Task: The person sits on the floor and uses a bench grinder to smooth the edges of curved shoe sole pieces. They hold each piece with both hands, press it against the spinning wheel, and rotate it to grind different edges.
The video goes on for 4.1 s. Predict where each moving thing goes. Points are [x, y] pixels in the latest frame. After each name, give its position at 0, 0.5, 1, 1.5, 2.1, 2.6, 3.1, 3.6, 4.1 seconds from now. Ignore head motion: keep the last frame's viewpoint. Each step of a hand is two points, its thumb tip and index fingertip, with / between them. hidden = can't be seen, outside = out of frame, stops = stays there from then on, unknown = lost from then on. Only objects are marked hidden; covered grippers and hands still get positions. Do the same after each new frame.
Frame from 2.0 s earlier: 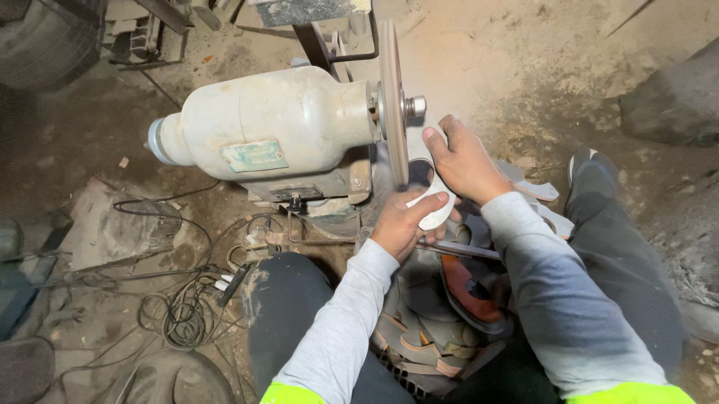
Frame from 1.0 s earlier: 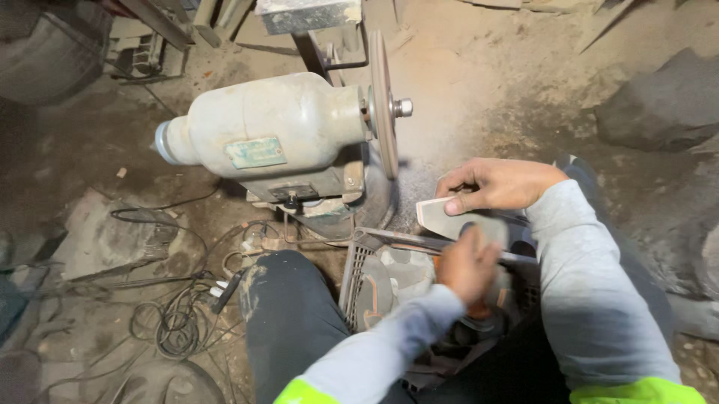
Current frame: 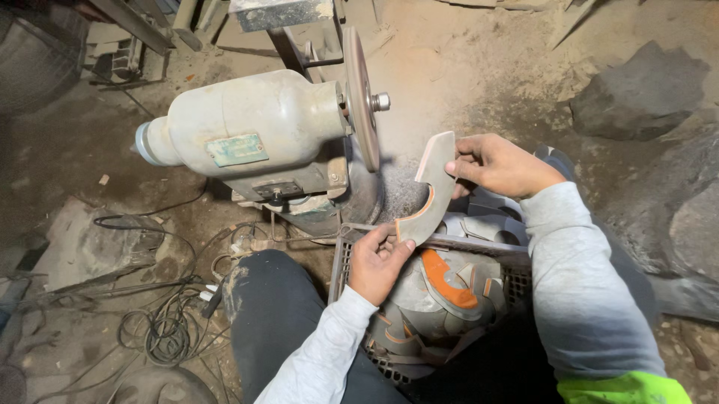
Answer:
curved gray sole piece with orange-striped edge: [438, 193] [418, 220] [436, 186] [428, 171] [432, 183] [436, 203] [432, 184] [430, 182] [441, 324]
left hand: [412, 243]/[410, 231] [390, 216]/[403, 230] [444, 224]/[455, 235] [437, 207]/[449, 216] [439, 224]/[448, 237] [442, 253]/[438, 254] [444, 223]/[451, 236] [440, 221]/[447, 234] [441, 348]/[433, 344]
right hand: [448, 168]/[438, 167] [422, 221]/[418, 204] [407, 145]/[410, 160] [395, 130]/[402, 144] [400, 143]/[407, 157] [420, 163]/[423, 152] [396, 141]/[407, 150] [399, 140]/[413, 146] [426, 299]/[426, 274]

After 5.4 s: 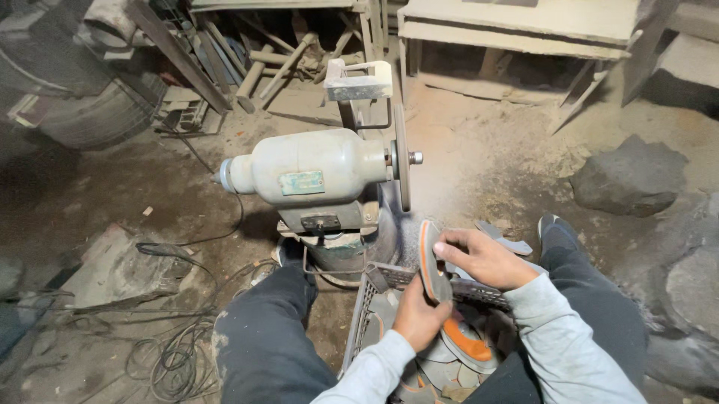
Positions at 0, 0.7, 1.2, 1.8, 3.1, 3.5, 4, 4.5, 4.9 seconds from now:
curved gray sole piece with orange-striped edge: [433, 264] [449, 204] [446, 199] [440, 201] [439, 222] [448, 215] [420, 199] [418, 195] [418, 201]
left hand: [449, 302]/[442, 278] [488, 214]/[483, 207] [488, 207]/[484, 199] [474, 221]/[478, 222] [471, 232]/[473, 240] [466, 240]/[469, 240] [435, 216]/[447, 224] [432, 212]/[443, 218] [434, 222]/[447, 226]
right hand: [438, 251]/[436, 260] [428, 192]/[436, 196] [424, 189]/[431, 189] [420, 186]/[431, 188] [431, 208]/[438, 211] [445, 197]/[439, 210] [417, 181]/[427, 196] [417, 176]/[425, 192] [416, 185]/[427, 201]

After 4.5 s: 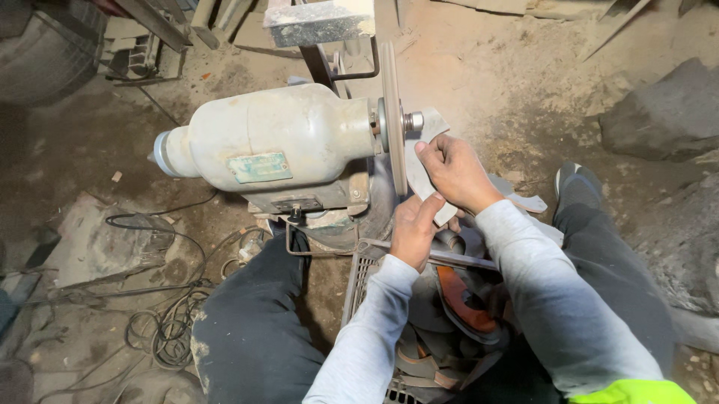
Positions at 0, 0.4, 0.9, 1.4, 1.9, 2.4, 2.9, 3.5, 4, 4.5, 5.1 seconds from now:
curved gray sole piece with orange-striped edge: [420, 171] [420, 180] [475, 204] [457, 208] [465, 177] [464, 177] [436, 191] [422, 176] [420, 165] [481, 256] [434, 266]
left hand: [439, 195]/[453, 201] [441, 209]/[458, 212] [498, 243]/[489, 240] [486, 242]/[479, 242] [533, 183]/[533, 175] [522, 180]/[522, 170] [490, 217]/[491, 240] [447, 213]/[462, 213] [440, 199]/[454, 204] [544, 272]/[537, 260] [387, 288]/[390, 272]
right hand: [418, 146]/[429, 164] [417, 159]/[431, 177] [483, 201]/[470, 189] [462, 194]/[456, 198] [433, 175]/[445, 171] [430, 173]/[444, 170] [424, 171]/[443, 170] [421, 151]/[435, 162] [421, 136]/[430, 147] [466, 255]/[460, 248] [477, 280]/[447, 253]

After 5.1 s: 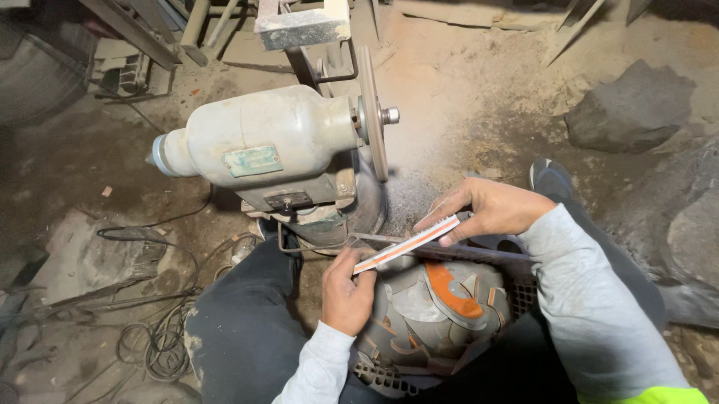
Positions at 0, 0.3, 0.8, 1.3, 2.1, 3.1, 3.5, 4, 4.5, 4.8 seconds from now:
curved gray sole piece with orange-striped edge: [409, 242] [409, 248] [428, 197] [431, 183] [403, 176] [456, 229] [406, 246] [404, 254] [397, 232] [392, 235]
left hand: [368, 266]/[371, 252] [370, 266]/[374, 248] [473, 222]/[477, 231] [485, 191]/[487, 189] [429, 197]/[443, 203] [510, 230]/[511, 223] [387, 272]/[383, 266] [382, 269]/[375, 247] [379, 269]/[377, 258] [363, 259]/[372, 269]
right hand: [445, 250]/[419, 230] [450, 254]/[417, 230] [421, 167]/[435, 182] [404, 163]/[419, 167] [399, 149]/[414, 163] [437, 218]/[432, 221] [441, 252]/[431, 242] [437, 263]/[410, 241] [447, 221]/[447, 208] [443, 202]/[445, 197]

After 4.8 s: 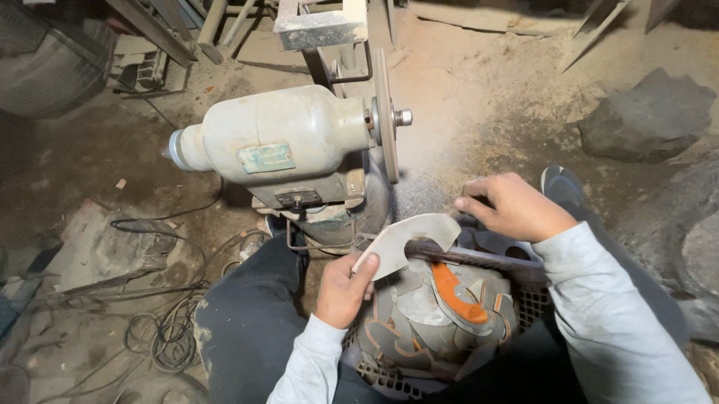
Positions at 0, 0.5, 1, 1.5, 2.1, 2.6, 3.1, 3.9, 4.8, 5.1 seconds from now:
curved gray sole piece with orange-striped edge: [402, 236] [431, 274] [429, 266] [383, 268] [381, 274] [383, 271] [448, 213] [432, 186] [431, 182] [442, 228]
left hand: [373, 258]/[381, 269] [360, 247]/[396, 264] [384, 251]/[401, 249] [377, 255]/[373, 236] [379, 257]/[372, 229] [383, 260]/[378, 235] [441, 265]/[445, 261] [427, 214]/[433, 223] [425, 208]/[428, 221] [446, 273]/[440, 264]
right hand: [456, 205]/[457, 200] [413, 255]/[403, 258] [420, 258]/[416, 252] [391, 288]/[387, 266] [380, 313]/[376, 283] [379, 307]/[384, 285] [445, 188]/[445, 173] [420, 149]/[424, 138] [420, 148]/[425, 135] [436, 200]/[436, 182]

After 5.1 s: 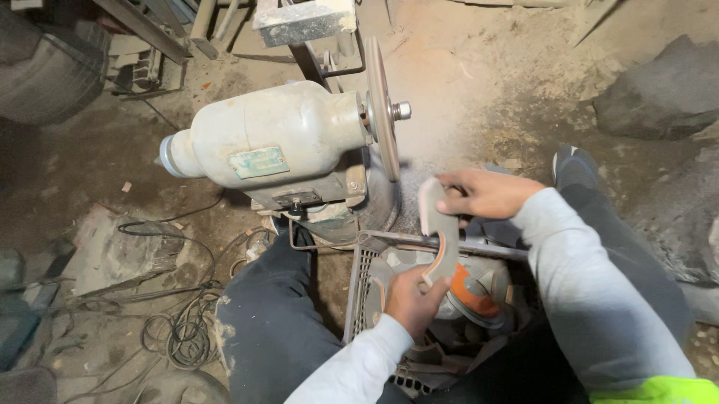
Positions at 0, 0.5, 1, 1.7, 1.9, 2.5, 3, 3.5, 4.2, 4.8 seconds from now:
curved gray sole piece with orange-striped edge: [444, 230] [445, 208] [433, 182] [434, 188] [445, 228] [470, 200] [465, 173] [459, 173] [457, 168] [454, 165]
left hand: [449, 278]/[444, 268] [443, 251]/[447, 251] [429, 216]/[439, 216] [429, 228]/[441, 230] [452, 273]/[452, 266] [500, 233]/[501, 239] [504, 199]/[502, 211] [503, 199]/[501, 212] [500, 193]/[500, 207] [488, 195]/[495, 198]
right hand: [436, 202]/[436, 180] [436, 170]/[441, 159] [416, 134]/[424, 137] [413, 145]/[419, 144] [438, 193]/[433, 182] [442, 177]/[434, 172] [427, 160]/[424, 153] [422, 160]/[421, 153] [419, 156]/[420, 149] [420, 148]/[422, 141]

